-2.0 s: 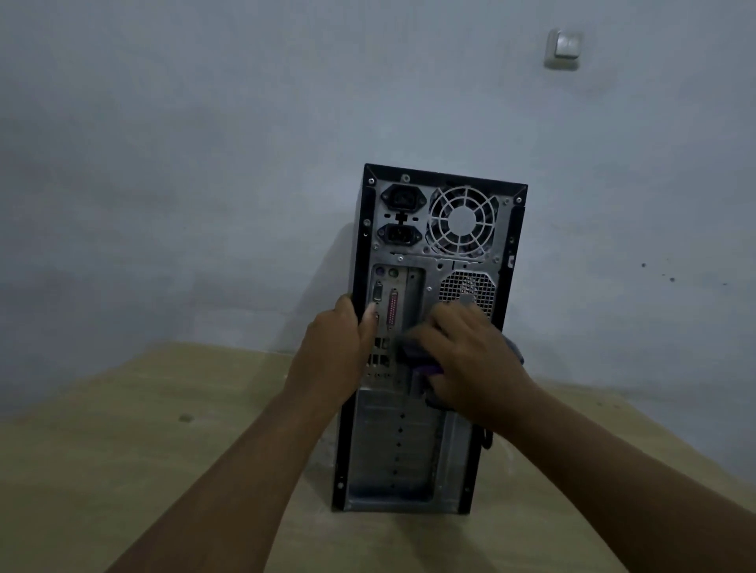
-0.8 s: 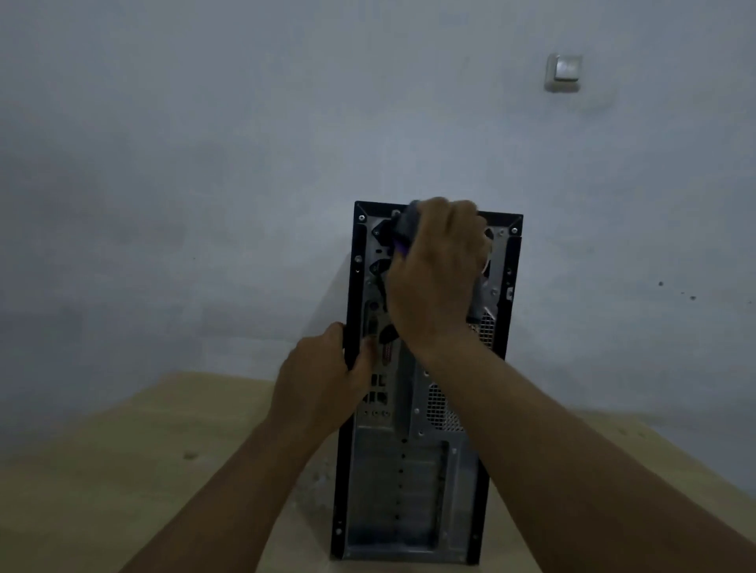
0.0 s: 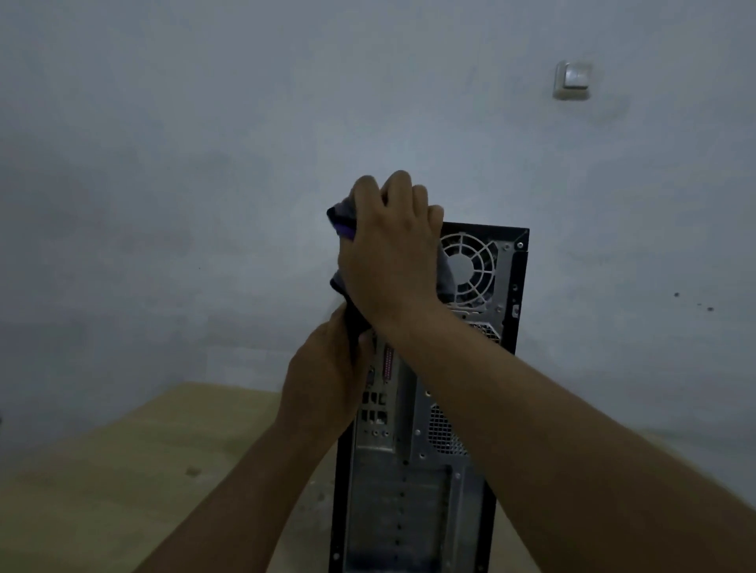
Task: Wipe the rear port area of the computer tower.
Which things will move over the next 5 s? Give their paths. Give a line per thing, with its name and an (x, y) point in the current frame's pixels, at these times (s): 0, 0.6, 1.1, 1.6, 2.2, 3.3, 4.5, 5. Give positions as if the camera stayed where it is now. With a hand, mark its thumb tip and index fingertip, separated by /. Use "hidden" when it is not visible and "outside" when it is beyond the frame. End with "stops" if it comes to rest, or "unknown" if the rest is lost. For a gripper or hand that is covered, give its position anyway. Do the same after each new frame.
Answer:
black computer tower: (425, 404) (422, 401) (424, 404) (423, 402) (422, 394) (417, 396) (422, 385) (420, 382)
gray and purple cloth: (380, 250) (504, 222) (497, 355) (445, 418) (511, 239) (450, 356) (397, 495) (339, 509)
left hand: (364, 330)/(358, 324) (368, 321)/(369, 310) (367, 322)/(368, 309) (366, 323)/(365, 313) (365, 323)/(363, 306) (357, 318)/(365, 320) (364, 321)/(364, 344) (364, 323)/(364, 342)
right hand: (361, 230)/(362, 206) (509, 195)/(516, 182) (467, 340)/(468, 308) (394, 413)/(391, 405) (512, 201)/(505, 201) (423, 332)/(423, 286) (375, 479)/(364, 456) (337, 495)/(341, 459)

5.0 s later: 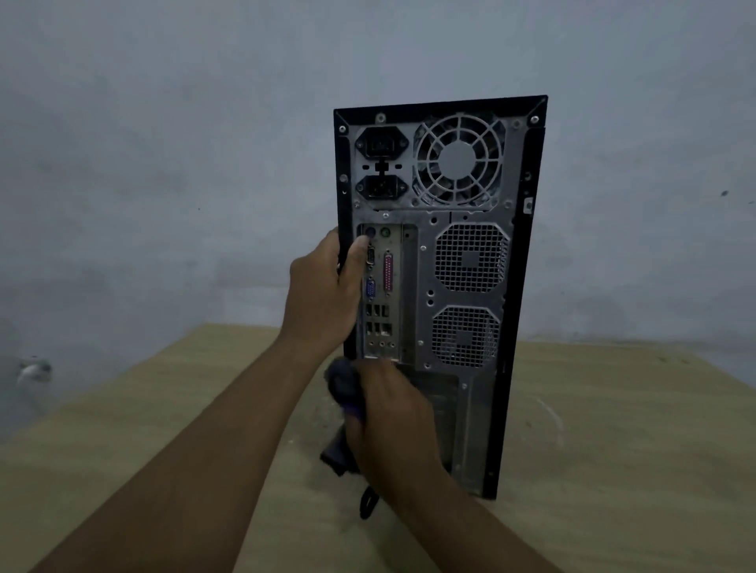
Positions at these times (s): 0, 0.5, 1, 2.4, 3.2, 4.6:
black computer tower: (428, 295) (431, 295) (427, 295) (417, 294) (414, 290) (409, 292)
gray and purple cloth: (352, 423) (349, 380) (349, 396) (352, 483) (342, 439) (340, 457)
left hand: (362, 236)/(365, 258) (362, 234)/(358, 267) (357, 234)/(358, 266) (347, 273)/(352, 264) (343, 304)/(337, 327) (342, 305)/(341, 325)
right hand: (350, 411)/(351, 377) (361, 335)/(369, 329) (355, 355)/(365, 345) (347, 440)/(351, 425) (342, 404)/(352, 401) (351, 422)/(349, 400)

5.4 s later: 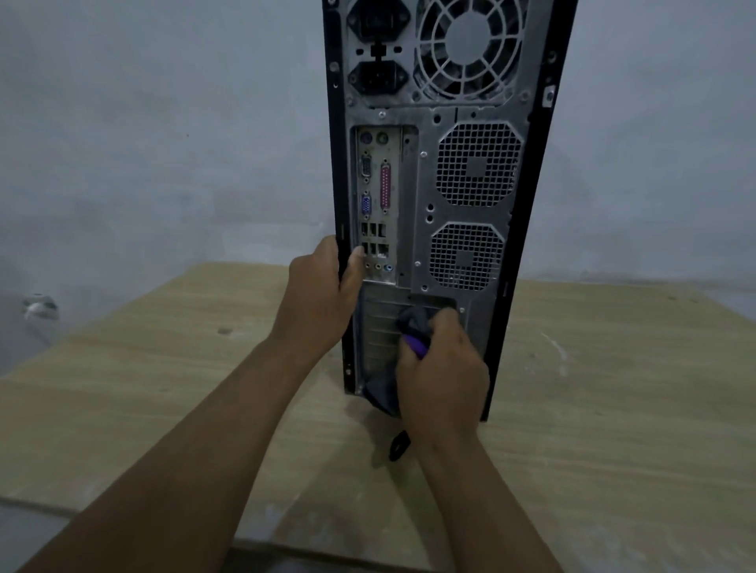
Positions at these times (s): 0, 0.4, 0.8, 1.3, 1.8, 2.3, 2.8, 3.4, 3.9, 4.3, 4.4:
black computer tower: (430, 208) (464, 208) (479, 209) (479, 208) (477, 209) (473, 209) stops
gray and purple cloth: (402, 366) (397, 358) (411, 367) (441, 377) (464, 382) (437, 388) (395, 389) (406, 391) (420, 396) (400, 403) (424, 413)
left hand: (356, 247)/(343, 270) (383, 253)/(365, 277) (399, 257)/(379, 279) (399, 258)/(380, 280) (398, 259)/(380, 277) (395, 258)/(377, 278) stops
right hand: (409, 331)/(429, 331) (413, 335)/(421, 329) (415, 343)/(414, 320) (448, 353)/(437, 315) (462, 364)/(460, 334) (444, 370)/(439, 344) (392, 367)/(401, 352) (417, 348)/(430, 332) (433, 354)/(438, 336) (405, 361)/(407, 344) (438, 363)/(444, 348)

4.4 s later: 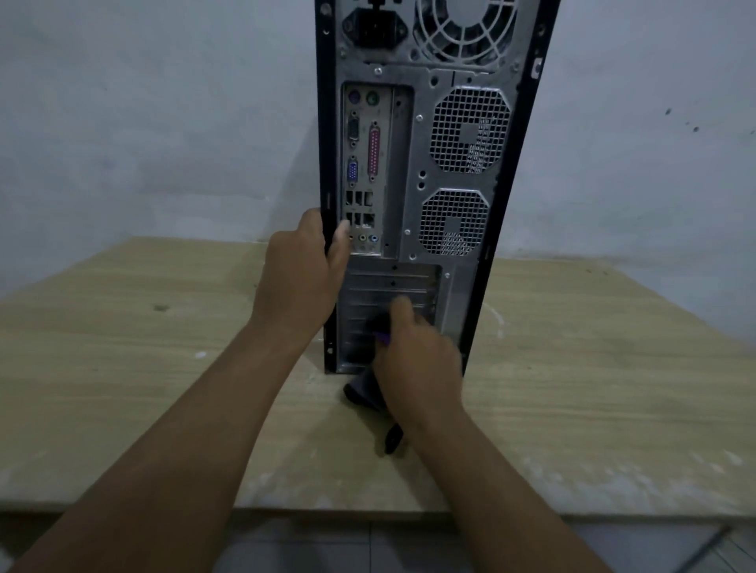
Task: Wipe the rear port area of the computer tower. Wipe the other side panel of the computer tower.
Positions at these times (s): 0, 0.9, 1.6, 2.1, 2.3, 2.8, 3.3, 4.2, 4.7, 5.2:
black computer tower: (417, 171) (416, 172) (410, 170) (409, 170) (409, 170) (406, 168) (405, 171) (401, 169) (371, 169) (342, 166)
gray and purple cloth: (376, 373) (373, 374) (351, 388) (357, 389) (365, 390) (415, 393) (369, 400) (458, 363) (438, 384) (425, 355)
left hand: (341, 220)/(325, 241) (342, 220)/(328, 245) (338, 217)/(323, 243) (337, 216)/(322, 242) (335, 218)/(318, 245) (334, 216)/(322, 242) (333, 219)/(319, 246) (337, 215)/(330, 223) (448, 251)/(392, 201) (367, 247)/(301, 187)
right hand: (389, 326)/(394, 312) (384, 322)/(384, 305) (347, 335)/(339, 311) (348, 357)/(342, 338) (359, 354)/(353, 330) (406, 346)/(401, 348) (361, 364)/(353, 341) (487, 320)/(480, 314) (450, 342)/(440, 333) (435, 312)/(416, 292)

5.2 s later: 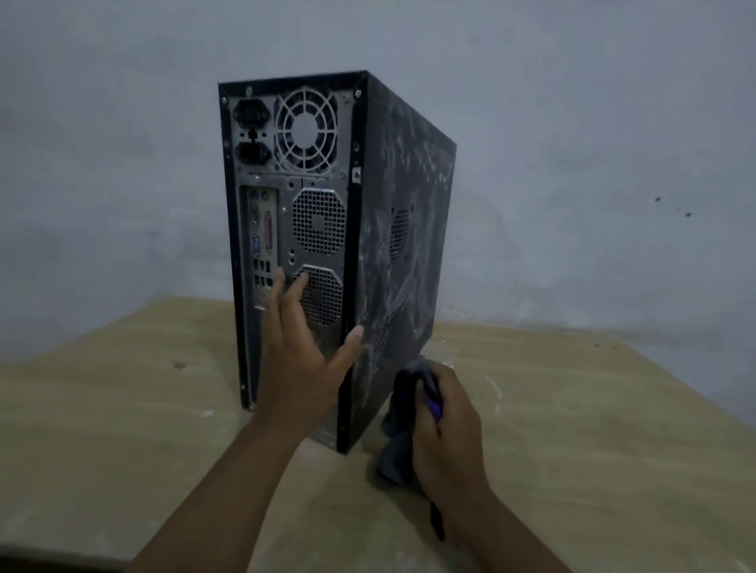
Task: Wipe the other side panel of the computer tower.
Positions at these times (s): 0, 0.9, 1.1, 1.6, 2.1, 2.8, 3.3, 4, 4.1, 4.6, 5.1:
black computer tower: (343, 254) (311, 260) (316, 257) (404, 275) (485, 288) (477, 275) (462, 271) stops
gray and purple cloth: (408, 428) (365, 147) (361, 148) (366, 145) (447, 150) (459, 156) (435, 157) (382, 160) (399, 164) (370, 138) (365, 123)
left hand: (358, 325)/(306, 272) (248, 242)/(212, 207) (233, 228)/(210, 205) (229, 220)/(255, 219) (289, 221)/(323, 219) (300, 43)/(318, 82) (273, 60)/(318, 89) (247, 50)/(314, 79) (244, 52)/(315, 79) (231, 53)/(305, 73) (235, 53)/(304, 68)
right hand: (419, 386)/(401, 367) (359, 80)/(356, 103) (365, 85)/(356, 108) (386, 79)/(391, 99) (477, 84)/(482, 104) (492, 90)/(507, 70) (401, 120)/(445, 62) (310, 154)/(287, 117) (324, 169)/(305, 141) (297, 103)/(288, 93) (294, 77)/(285, 83)

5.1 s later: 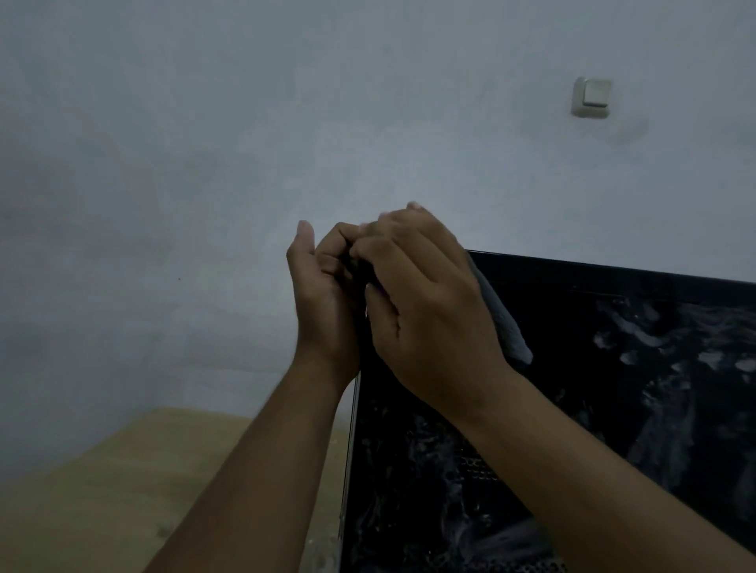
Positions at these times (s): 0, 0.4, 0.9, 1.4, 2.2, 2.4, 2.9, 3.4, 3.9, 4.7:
gray and purple cloth: (467, 307) (519, 335) (536, 380) (508, 373) (547, 383) (616, 350) (600, 363) (645, 378) (702, 369) (730, 358)
left hand: (314, 218)/(390, 237) (345, 222)/(396, 243) (362, 222)/(395, 244) (372, 225)/(395, 245) (388, 224)/(384, 245) (388, 226)/(381, 247) (389, 227)/(380, 248) (420, 233)/(417, 260) (669, 271)/(629, 282) (674, 250)/(626, 284)
right hand: (388, 256)/(370, 254) (455, 290)/(441, 257) (459, 360)/(451, 296) (439, 323)/(433, 261) (458, 361)/(441, 331) (539, 315)/(523, 286) (521, 327)/(504, 299) (604, 315)/(604, 276) (720, 334)/(722, 298) outside

